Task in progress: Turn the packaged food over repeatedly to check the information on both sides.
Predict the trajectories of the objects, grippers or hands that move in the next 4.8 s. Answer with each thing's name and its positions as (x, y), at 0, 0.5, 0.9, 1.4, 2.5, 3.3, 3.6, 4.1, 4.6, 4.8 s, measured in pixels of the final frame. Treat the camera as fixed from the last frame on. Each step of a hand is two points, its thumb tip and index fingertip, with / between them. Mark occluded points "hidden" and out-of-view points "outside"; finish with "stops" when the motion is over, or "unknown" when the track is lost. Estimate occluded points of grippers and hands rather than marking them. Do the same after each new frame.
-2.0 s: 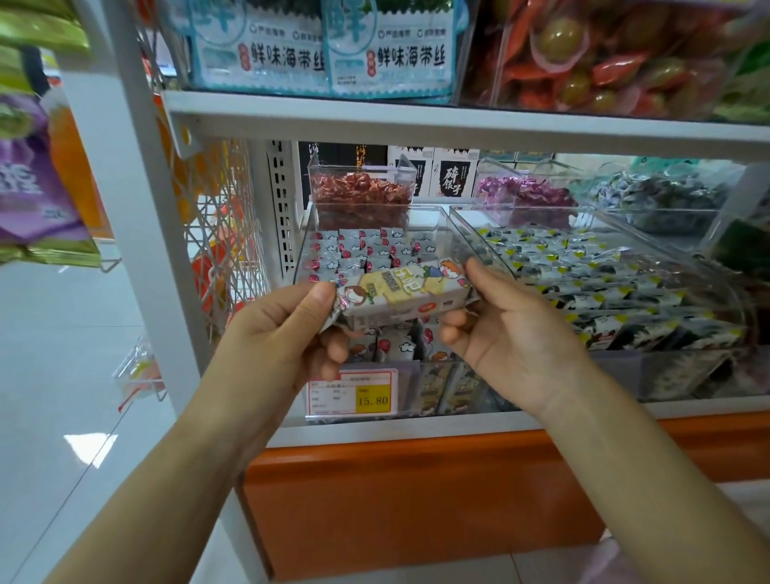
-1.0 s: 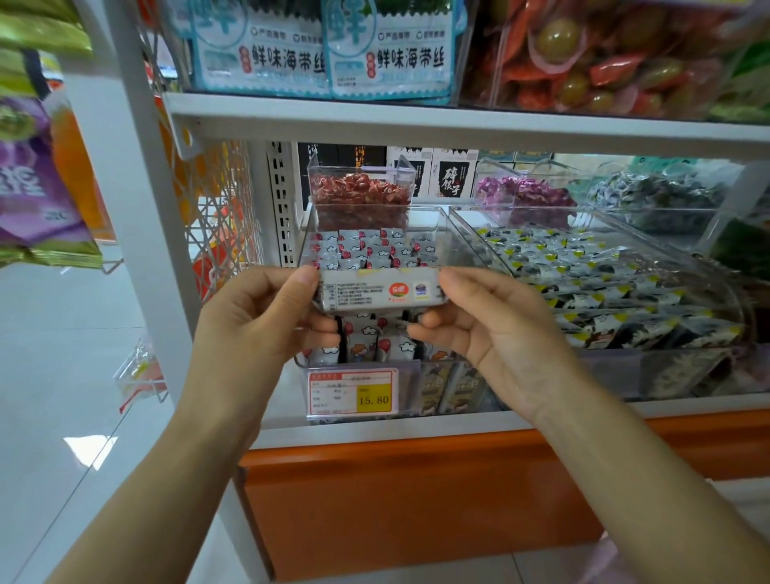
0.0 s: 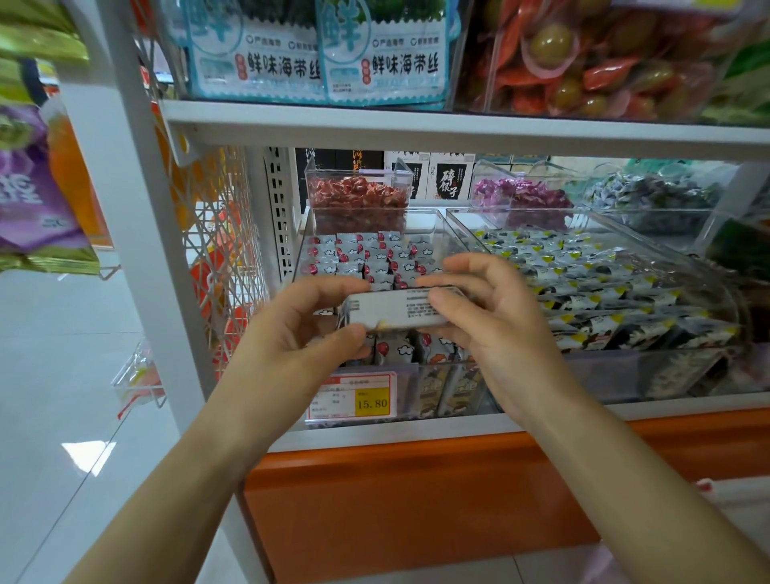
small cartoon-printed snack packet: (398, 309) (402, 328) (376, 309) (377, 319) (355, 352) stops
small cartoon-printed snack packet: hidden hidden hidden hidden (353, 318) (365, 291) (367, 289) (390, 287) (379, 312) (390, 316)
left hand: (367, 327)/(375, 289) (376, 323)/(378, 298) (326, 285)/(346, 301) (325, 334)/(331, 290) (313, 320)/(327, 285) (298, 286)/(304, 305) (298, 295)/(294, 312) (333, 300)/(331, 304) (340, 312)/(328, 297) (353, 320)/(347, 282)
right hand: (426, 291)/(437, 270) (420, 287)/(422, 311) (401, 322)/(389, 267) (381, 297)/(390, 272) (344, 289)/(348, 294) (425, 296)/(420, 275) (426, 300)/(422, 273) (446, 291)/(448, 276) (414, 291)/(404, 286) (424, 280)/(419, 304)

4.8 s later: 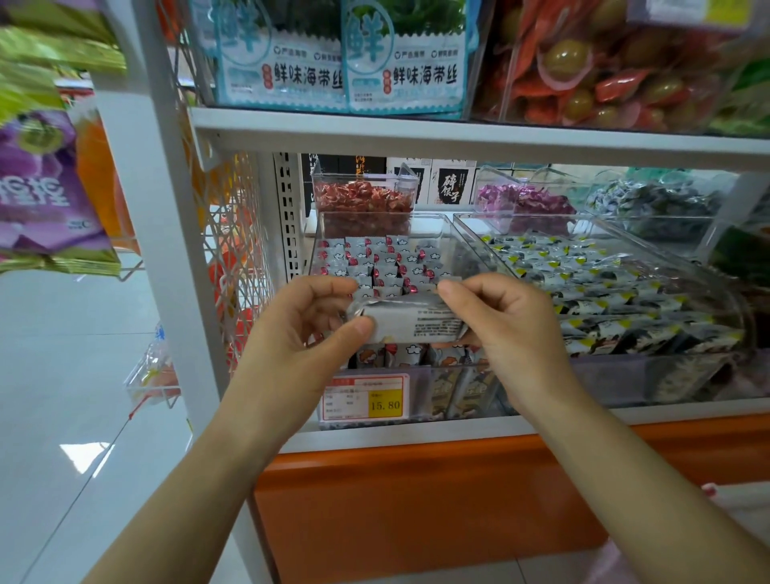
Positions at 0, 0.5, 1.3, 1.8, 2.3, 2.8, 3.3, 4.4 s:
small cartoon-printed snack packet: (407, 319) (395, 341) (391, 288) (420, 289) (382, 299) (368, 320) hidden hidden
small cartoon-printed snack packet: hidden hidden hidden hidden hidden hidden (364, 310) (388, 292)
left hand: (373, 323)/(365, 285) (359, 309)/(364, 336) (365, 299)/(347, 256) (373, 332)/(364, 330) (345, 352)/(339, 352) (342, 345)/(343, 330) (313, 331)/(328, 307) (332, 287)/(335, 303)
right hand: (439, 284)/(433, 307) (416, 298)/(415, 315) (416, 295)/(419, 255) (438, 267)/(441, 261) (361, 283)/(382, 250) (347, 317)/(358, 310) (356, 296)/(352, 294) (447, 285)/(442, 279)

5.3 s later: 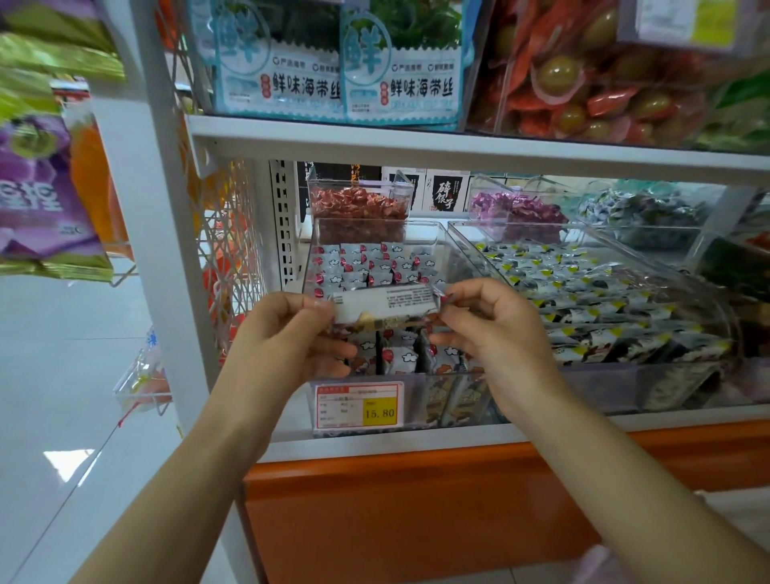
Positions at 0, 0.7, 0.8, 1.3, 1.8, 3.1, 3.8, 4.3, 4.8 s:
small cartoon-printed snack packet: (384, 306) (388, 324) (389, 327) (370, 341) (371, 294) (388, 295) hidden hidden hidden
small cartoon-printed snack packet: hidden hidden hidden hidden hidden hidden (357, 300) (357, 293) (393, 297)
left hand: (335, 306)/(332, 313) (351, 327)/(356, 300) (358, 329)/(355, 308) (330, 308)/(331, 343) (335, 292)/(341, 286) (362, 352)/(380, 336) (332, 336)/(330, 282) (324, 323)/(328, 274) (344, 303)/(349, 286)
right hand: (440, 309)/(436, 299) (417, 296)/(413, 306) (417, 294)/(416, 309) (395, 304)/(393, 316) (397, 303)/(395, 258) (387, 280)/(398, 258) (371, 282)/(350, 284) (350, 271)/(351, 270) (441, 272)/(433, 277)

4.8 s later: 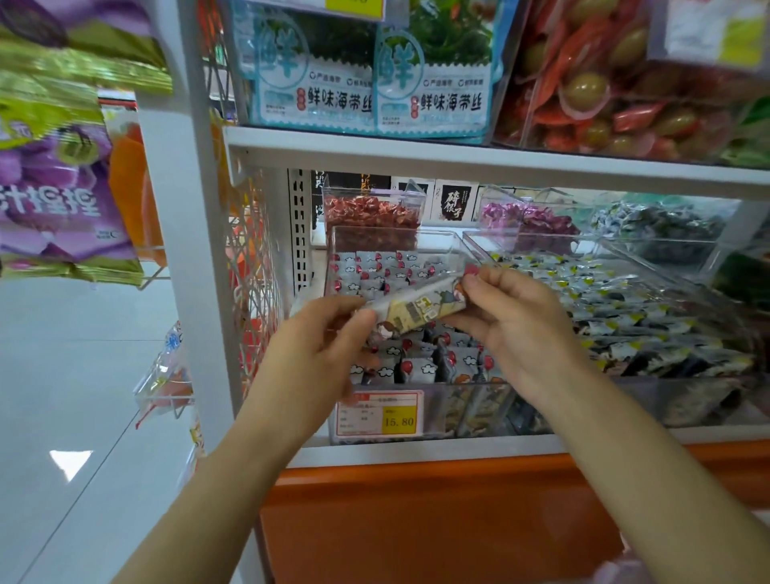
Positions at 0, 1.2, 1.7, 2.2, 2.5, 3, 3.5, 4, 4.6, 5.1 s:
small cartoon-printed snack packet: (415, 306) (410, 315) (420, 331) (404, 349) (417, 336) (426, 275) (395, 291) hidden hidden hidden
small cartoon-printed snack packet: hidden hidden hidden hidden hidden hidden hidden (373, 296) (384, 277) (429, 308)
left hand: (369, 311)/(372, 294) (364, 327)/(383, 294) (389, 332)/(391, 304) (366, 325)/(364, 350) (380, 320)/(384, 329) (386, 296)/(367, 259) (405, 349)/(382, 352) (376, 354)/(367, 340) (357, 348)/(371, 334) (378, 312)/(377, 289)
right hand: (462, 282)/(455, 287) (452, 304)/(456, 305) (447, 304)/(449, 324) (432, 313)/(427, 319) (442, 301)/(433, 314) (448, 271)/(451, 253) (384, 284)/(393, 256) (379, 280)/(362, 285) (390, 239)/(395, 246) (488, 287)/(484, 292)

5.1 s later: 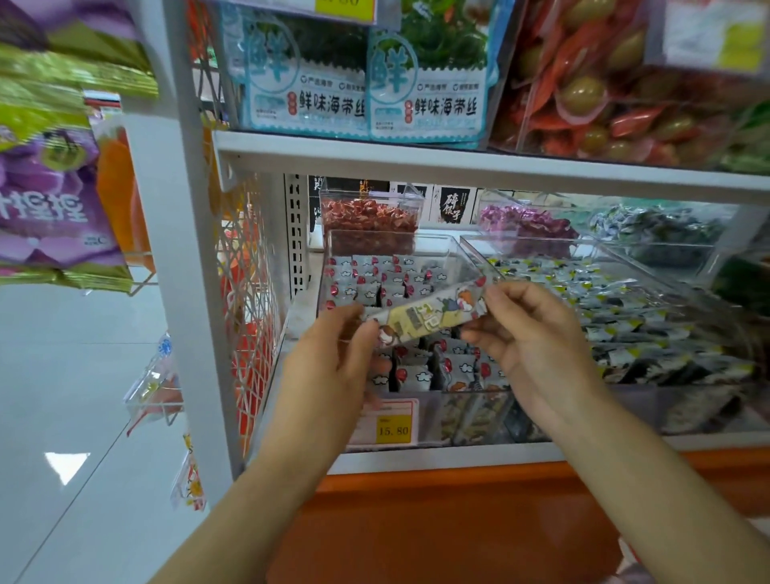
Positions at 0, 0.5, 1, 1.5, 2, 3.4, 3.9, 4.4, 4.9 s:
small cartoon-printed snack packet: (425, 314) (411, 312) (417, 317) (420, 332) (421, 356) (429, 291) (376, 281) hidden hidden
small cartoon-printed snack packet: hidden hidden hidden hidden hidden hidden hidden (368, 279) (384, 260)
left hand: (372, 319)/(371, 295) (346, 307)/(358, 304) (352, 311)/(375, 312) (387, 336)/(389, 290) (395, 332)/(394, 339) (395, 306)/(364, 259) (381, 317)/(365, 291) (378, 326)/(357, 295) (360, 311)/(352, 269)
right hand: (485, 293)/(480, 298) (466, 318)/(457, 311) (469, 322)/(468, 307) (453, 317)/(446, 314) (447, 315)/(451, 338) (452, 285)/(458, 267) (355, 288)/(369, 273) (368, 272)/(366, 273) (405, 225)/(411, 235)

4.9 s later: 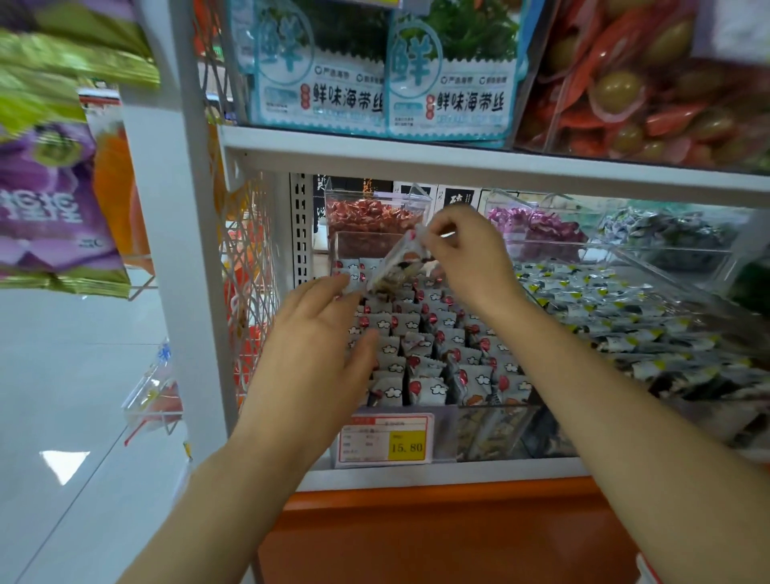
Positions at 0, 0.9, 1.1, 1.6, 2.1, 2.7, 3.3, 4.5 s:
small cartoon-printed snack packet: (396, 265) (417, 323) (421, 321) (437, 323) (438, 346) (420, 376) (433, 363) (393, 275)
left hand: (372, 320)/(363, 275) (333, 315)/(359, 340) (351, 315)/(369, 354) (392, 336)/(389, 336) (397, 349)/(399, 310) (395, 340)/(377, 371) (404, 355)/(395, 338) (382, 326)/(356, 269)
right hand: (418, 228)/(425, 239) (491, 333)/(480, 325) (490, 327)/(485, 322) (500, 325)/(495, 313) (475, 322)/(468, 331) (457, 329)/(450, 352) (470, 326)/(460, 346) (387, 263)/(397, 254)

